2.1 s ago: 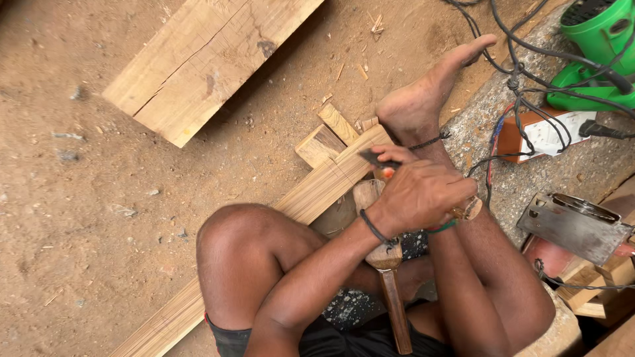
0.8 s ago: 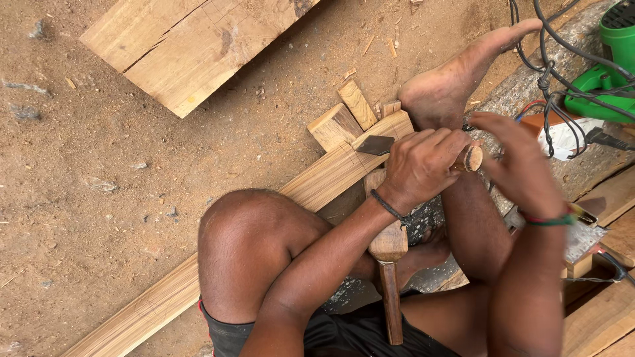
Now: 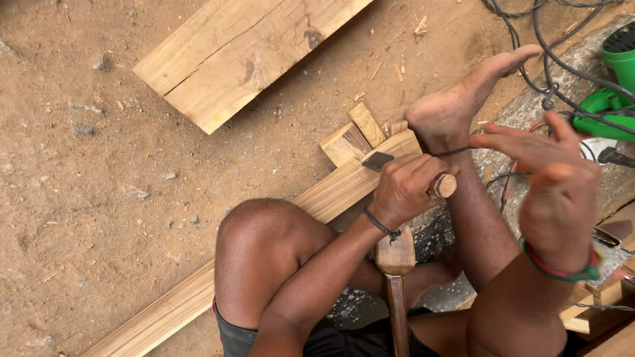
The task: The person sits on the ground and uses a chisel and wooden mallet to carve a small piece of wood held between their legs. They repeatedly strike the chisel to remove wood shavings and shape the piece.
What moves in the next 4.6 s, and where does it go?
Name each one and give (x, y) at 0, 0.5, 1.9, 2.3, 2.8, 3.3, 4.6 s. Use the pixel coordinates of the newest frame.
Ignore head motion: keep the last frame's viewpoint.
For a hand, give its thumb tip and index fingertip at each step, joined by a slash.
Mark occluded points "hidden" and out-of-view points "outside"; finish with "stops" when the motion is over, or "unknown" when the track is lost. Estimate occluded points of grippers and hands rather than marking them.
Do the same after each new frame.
wood-handled chisel: (409, 173) (374, 157) (386, 146) (347, 136) (413, 285) (465, 311) (484, 273)
long narrow wooden plank: (195, 296) (195, 296) (195, 296) (195, 296) (195, 296) (188, 241) (187, 274)
left hand: (460, 176)/(446, 174) (427, 172)/(420, 161) (447, 156)/(441, 141) (390, 121)/(372, 125) (384, 337)/(373, 299) (202, 241)/(172, 213) (187, 267)/(160, 263)
right hand: (556, 169)/(481, 153) (376, 151)/(389, 156) (400, 148)/(408, 127) (427, 219)/(494, 177) (397, 294)/(391, 288) (443, 309)/(428, 300) (463, 269)/(445, 257)

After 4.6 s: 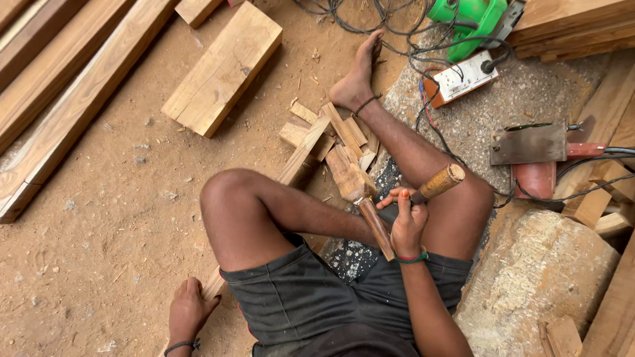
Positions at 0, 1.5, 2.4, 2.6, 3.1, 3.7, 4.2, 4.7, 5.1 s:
wood-handled chisel: (427, 191) (319, 125) (318, 113) (317, 119) (312, 116) (309, 120) (304, 126) stops
wooden mallet: (356, 190) (350, 193) (469, 197) (484, 202) (493, 204) (498, 201) (497, 192) (498, 188) (489, 189)
long narrow wooden plank: (214, 284) (182, 302) stops
left hand: (219, 296)/(198, 290) (333, 134)/(328, 122) (338, 128)/(329, 125) (337, 130)/(329, 125) (333, 126)/(324, 120) (329, 128)/(320, 125) (325, 134)/(316, 128) stops
right hand: (404, 191)/(393, 194) (356, 226)/(364, 223) (423, 221)/(430, 218) (432, 222)/(440, 220) (435, 224)/(446, 221) (437, 203)/(435, 207) (429, 198)/(445, 191) (431, 195)/(445, 189) (422, 195)/(435, 187)

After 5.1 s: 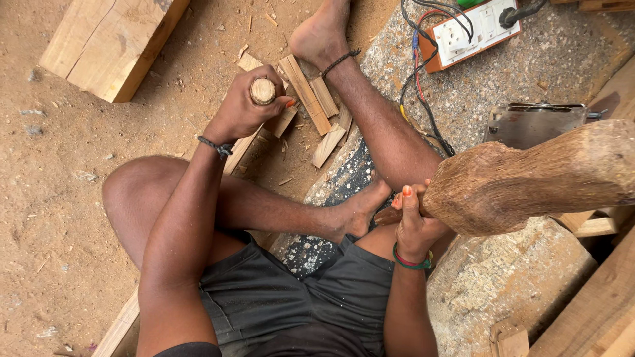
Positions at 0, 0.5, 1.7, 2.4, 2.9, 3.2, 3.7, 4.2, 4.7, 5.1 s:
wood-handled chisel: (262, 92) (252, 89) (259, 83) (253, 76) (239, 81) (254, 82) (275, 92) (266, 94) (264, 93) (253, 108)
wooden mallet: (496, 188) (476, 172) (555, 185) (368, 113) (480, 137) (452, 134) (463, 130) (499, 143) (519, 138) (338, 122)
left hand: (290, 101)/(279, 95) (283, 102)/(272, 95) (285, 97)/(275, 88) (279, 94)/(269, 89) (273, 88)/(260, 84) (282, 92)/(268, 88) (294, 100)/(284, 92) (293, 107)/(278, 97) (288, 105)/(275, 92) (281, 113)/(271, 89)
right hand: (409, 189)/(428, 178) (401, 179)/(399, 189) (282, 31)/(292, 6) (363, 165)/(383, 151) (406, 165)/(418, 154) (391, 164)/(402, 157) (397, 155)/(408, 149) (427, 154)/(453, 141) (369, 133)/(399, 118) (352, 157)/(373, 147)

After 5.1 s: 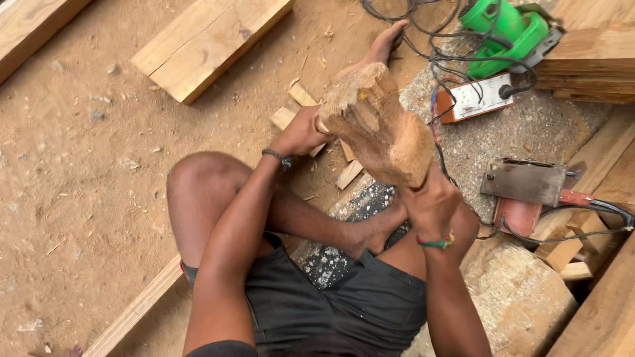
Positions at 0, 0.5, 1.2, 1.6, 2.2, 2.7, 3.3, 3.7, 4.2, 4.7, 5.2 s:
wood-handled chisel: (319, 123) (289, 85) (314, 127) (278, 142) (317, 143) (311, 145) (304, 152) (300, 144) (307, 138) (315, 133) (314, 140)
wooden mallet: (392, 144) (478, 218) (470, 207) (474, 201) (479, 200) (483, 203) (496, 204) (493, 196) (525, 219) outside (397, 167)
left hand: (344, 130)/(337, 111) (320, 86)/(306, 86) (323, 137)/(319, 112) (305, 139)/(292, 137) (338, 150)/(328, 144) (331, 155)/(321, 150) (322, 159)/(313, 155) (320, 150)/(311, 146) (330, 146)/(319, 141) (337, 140)/(324, 134) (331, 146)/(326, 135)
right hand: (399, 174)/(419, 167) (438, 248)/(443, 251) (442, 245)/(441, 244) (446, 236)/(445, 233) (447, 231)/(447, 232) (451, 237)/(450, 236) (465, 238)/(459, 233) (452, 227)/(457, 223) (459, 216)/(473, 219) outside (400, 210)/(416, 197)

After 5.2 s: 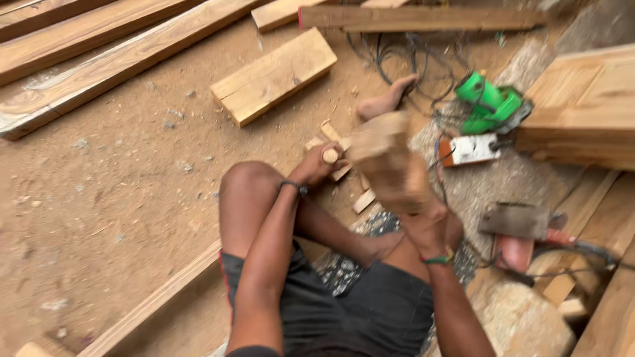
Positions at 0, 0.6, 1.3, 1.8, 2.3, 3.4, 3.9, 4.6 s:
wood-handled chisel: (329, 156) (329, 150) (328, 145) (322, 143) (333, 137) (331, 117) hidden hidden
wooden mallet: (397, 178) (446, 163) (430, 155) (441, 165) (439, 162) (421, 146) (377, 151) (376, 146)
left hand: (343, 162)/(340, 154) (347, 157)/(341, 149) (345, 155)/(337, 149) (342, 150)/(333, 145) (351, 147)/(340, 142) (349, 132)/(342, 127) (337, 157)/(336, 147) (332, 154)/(336, 143)
right hand: (397, 215)/(411, 204) (406, 177)/(424, 164) (401, 170)/(410, 168) (414, 189)/(429, 181) (408, 189)/(421, 188) (393, 186)/(409, 170) (393, 187)/(405, 165) (397, 177)/(408, 165)

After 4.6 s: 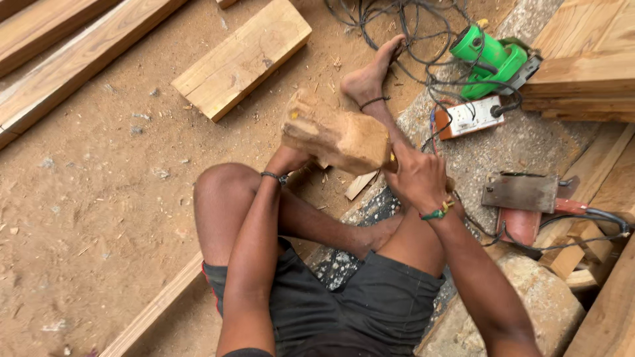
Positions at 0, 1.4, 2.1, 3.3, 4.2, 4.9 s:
wood-handled chisel: hidden hidden (315, 143) (394, 237) (423, 256) (433, 260)
wooden mallet: (355, 142) (367, 135) (390, 170) (378, 189) stops
long narrow wooden plank: (188, 275) (188, 275) (188, 275) (188, 275) (208, 299) (199, 290)
left hand: (317, 148)/(320, 136) (320, 151)/(317, 146) (333, 147)/(323, 144) (353, 249)/(349, 195) (207, 312)/(194, 293) (215, 299)/(189, 284)
right hand: (387, 167)/(396, 153) (388, 163)/(402, 138) (373, 202)/(378, 206) (368, 239)/(359, 239) (397, 258)/(387, 264) (403, 257)/(394, 262)

